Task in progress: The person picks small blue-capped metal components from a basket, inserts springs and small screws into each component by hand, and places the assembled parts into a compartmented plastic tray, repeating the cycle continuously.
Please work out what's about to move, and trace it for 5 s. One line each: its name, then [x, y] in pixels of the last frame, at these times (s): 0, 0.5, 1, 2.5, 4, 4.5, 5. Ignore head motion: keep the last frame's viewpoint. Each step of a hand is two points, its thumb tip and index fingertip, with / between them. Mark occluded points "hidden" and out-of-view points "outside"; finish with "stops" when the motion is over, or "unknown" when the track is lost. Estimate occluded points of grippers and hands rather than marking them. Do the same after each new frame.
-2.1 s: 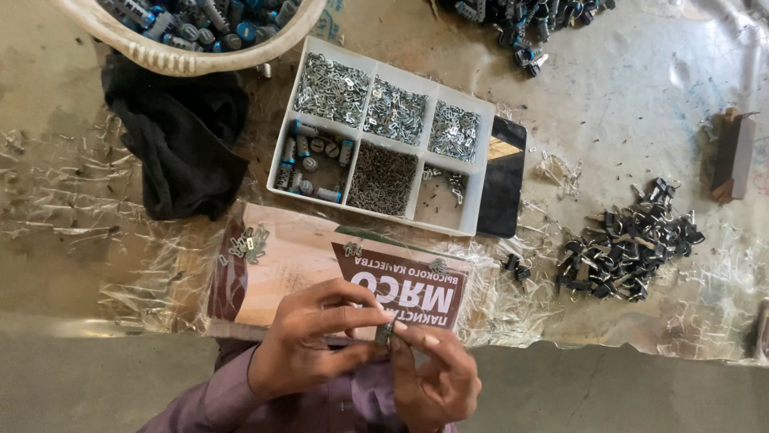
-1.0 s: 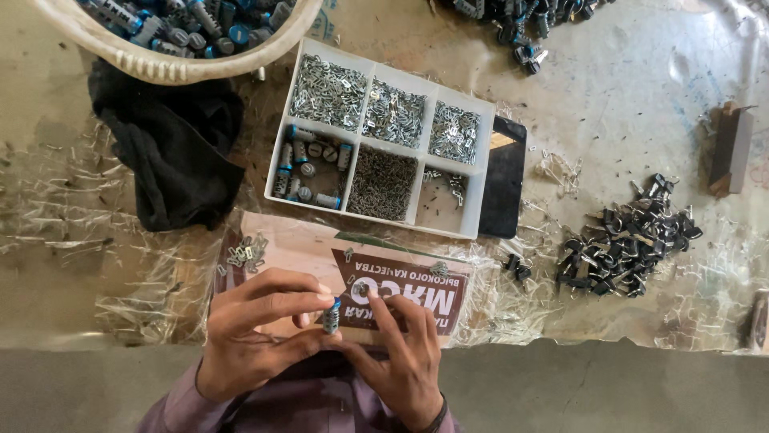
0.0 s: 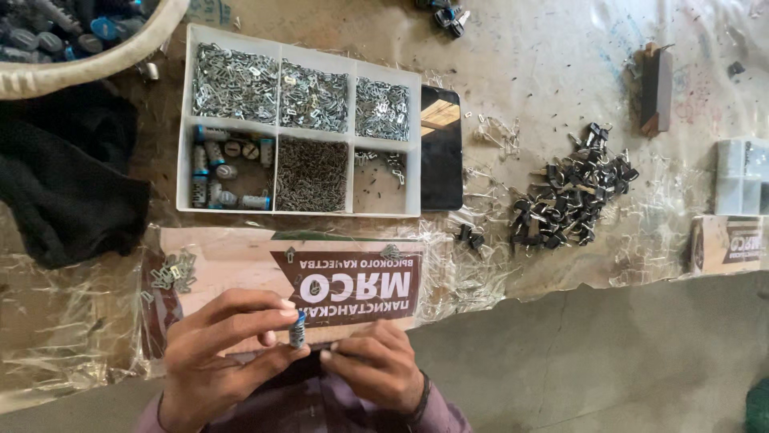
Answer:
blue-capped grey lock cylinder: [297, 330] [328, 339] [326, 336] [239, 335] [315, 336] [316, 314] [361, 311]
black-headed keys: [469, 238] [469, 238] [469, 238] [469, 238] [469, 238] [469, 238] [409, 298]
left hand: [300, 347]/[290, 311] [321, 357]/[320, 321] [321, 353]/[321, 319] [245, 357]/[223, 318] [300, 356]/[294, 322] [306, 322]/[309, 302] [344, 317]/[357, 297]
right hand: [333, 364]/[327, 352] [349, 344]/[360, 343] [339, 344]/[344, 330] [280, 350]/[280, 344] [329, 331]/[332, 297] [464, 255]/[481, 237] [408, 305]/[412, 286]

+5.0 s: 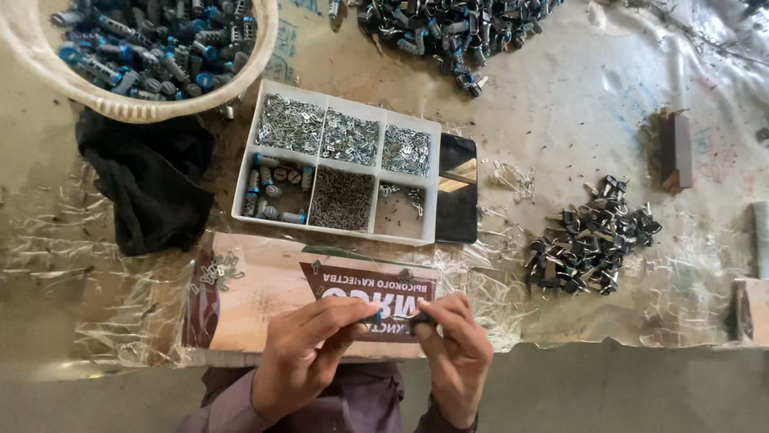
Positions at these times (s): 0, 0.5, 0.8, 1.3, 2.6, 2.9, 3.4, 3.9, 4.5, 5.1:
blue-capped grey lock cylinder: [371, 320] [365, 330] [346, 322] hidden hidden hidden hidden hidden hidden hidden
black-headed keys: [421, 321] [381, 327] [362, 319] hidden hidden hidden hidden hidden hidden hidden
left hand: [355, 326]/[369, 305] [349, 335]/[359, 318] [329, 334]/[332, 315] [241, 321]/[229, 302] [286, 369]/[286, 360] [302, 339]/[303, 322] [343, 308]/[329, 266] [290, 231]/[302, 213] [294, 216]/[290, 201] [293, 201]/[295, 185]
right hand: [419, 328]/[424, 308] [380, 333]/[382, 310] [368, 329]/[370, 311] [390, 270]/[429, 199] outside/[382, 408] [408, 368]/[425, 304] [421, 352]/[430, 307] [408, 335]/[411, 299] [400, 332]/[401, 304] [370, 286]/[376, 265]

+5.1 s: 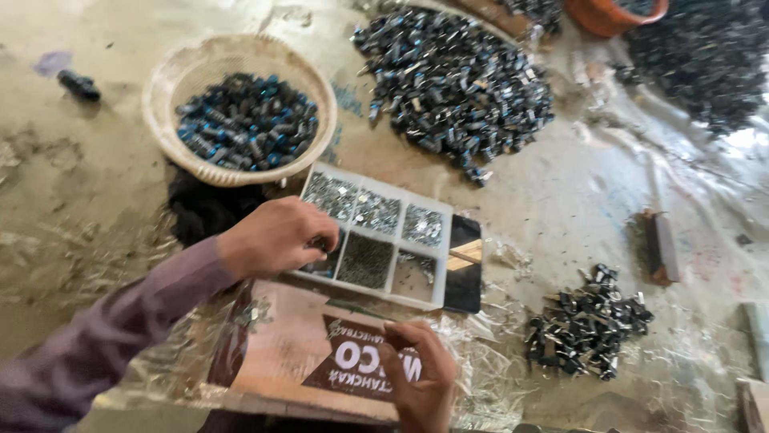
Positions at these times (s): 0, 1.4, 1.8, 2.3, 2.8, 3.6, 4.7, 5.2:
blue-capped grey lock cylinder: hidden [388, 285] [356, 243] [356, 234] [354, 235] [358, 241] [367, 253] [348, 235]
left hand: [324, 260]/[327, 247] [379, 303]/[381, 265] [355, 261]/[354, 226] [354, 251]/[355, 222] [353, 252]/[349, 220] [355, 255]/[356, 227] [359, 264]/[363, 237] [350, 250]/[345, 219]
right hand: [383, 345]/[390, 326] [400, 294]/[398, 278] [381, 253]/[384, 242] [368, 250]/[368, 245] [368, 246]/[368, 241] [372, 256]/[372, 251] [368, 267]/[373, 260] [366, 241]/[368, 238]

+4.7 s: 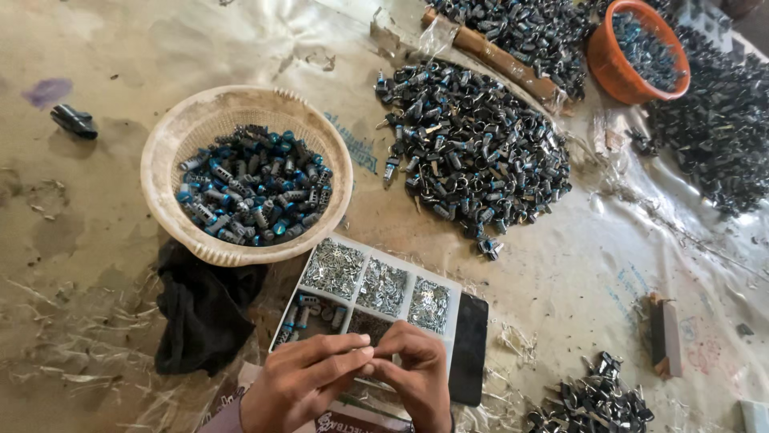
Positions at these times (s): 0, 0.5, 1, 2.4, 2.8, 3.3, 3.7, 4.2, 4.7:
blue-capped grey lock cylinder: [367, 364] [349, 346] [351, 348] stops
left hand: [357, 372]/[365, 349] [349, 362]/[347, 329] [350, 366]/[349, 333] [353, 367]/[356, 344] [352, 364]/[358, 346] [351, 365]/[354, 345] [349, 364]/[355, 348] [351, 362]/[359, 336] [352, 363]/[358, 338]
right hand: [364, 366]/[371, 357] [366, 339]/[368, 334] [366, 339]/[370, 331] [373, 352]/[368, 354] [366, 353]/[365, 349] [374, 351]/[374, 350] [362, 361]/[365, 359] [366, 345]/[370, 342] [369, 355]/[368, 349]

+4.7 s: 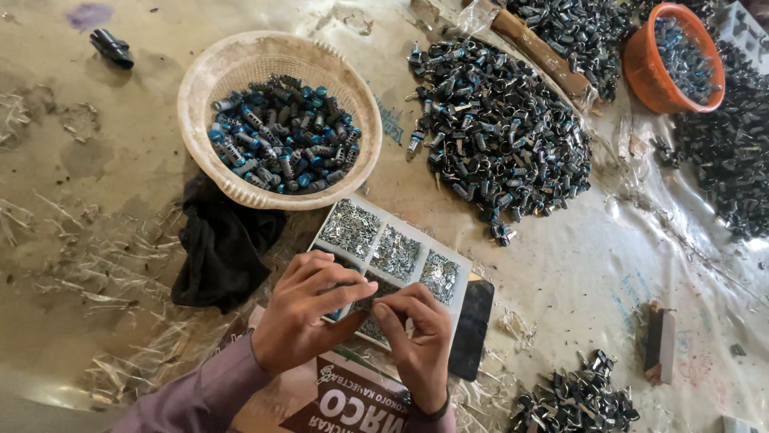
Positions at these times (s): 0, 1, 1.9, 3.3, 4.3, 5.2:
blue-capped grey lock cylinder: [364, 303] [363, 307] [362, 304] [362, 307] [361, 306] [320, 334]
left hand: [362, 313]/[372, 288] [364, 317]/[370, 290] [361, 316]/[369, 289] [365, 318]/[366, 290] [364, 320]/[366, 290] [309, 357]/[322, 319]
right hand: [378, 309]/[377, 303] [377, 309]/[377, 304] [383, 302]/[393, 289] [390, 301]/[387, 299] [379, 313]/[380, 309] [591, 389]/[613, 380]

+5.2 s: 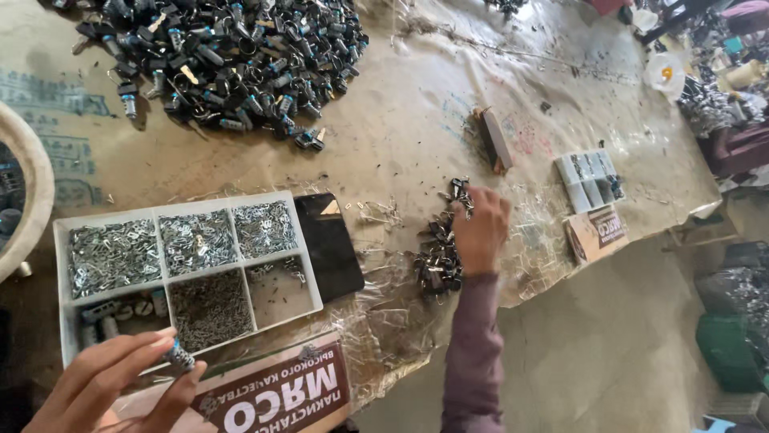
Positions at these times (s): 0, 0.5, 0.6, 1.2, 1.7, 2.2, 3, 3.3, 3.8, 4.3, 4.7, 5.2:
blue-capped grey lock cylinder: [180, 356] [179, 350] [182, 351] [190, 347] [182, 349] [191, 377] outside outside outside outside outside outside
black-headed keys: hidden hidden hidden hidden [436, 251] [429, 306] [390, 306] stops
left hand: [189, 383]/[166, 343] [194, 370]/[165, 336] [198, 369]/[173, 338] [210, 362]/[183, 335] [200, 367]/[175, 339] [199, 380]/[166, 361] outside outside/[248, 432] outside outside outside outside
right hand: [456, 204]/[465, 186] [449, 198]/[451, 194] [450, 202]/[454, 193] [437, 233]/[435, 219] [434, 267]/[438, 248] [447, 309]/[443, 293] [365, 424]/[358, 402] [307, 429]/[334, 366] outside outside/[312, 427] outside outside

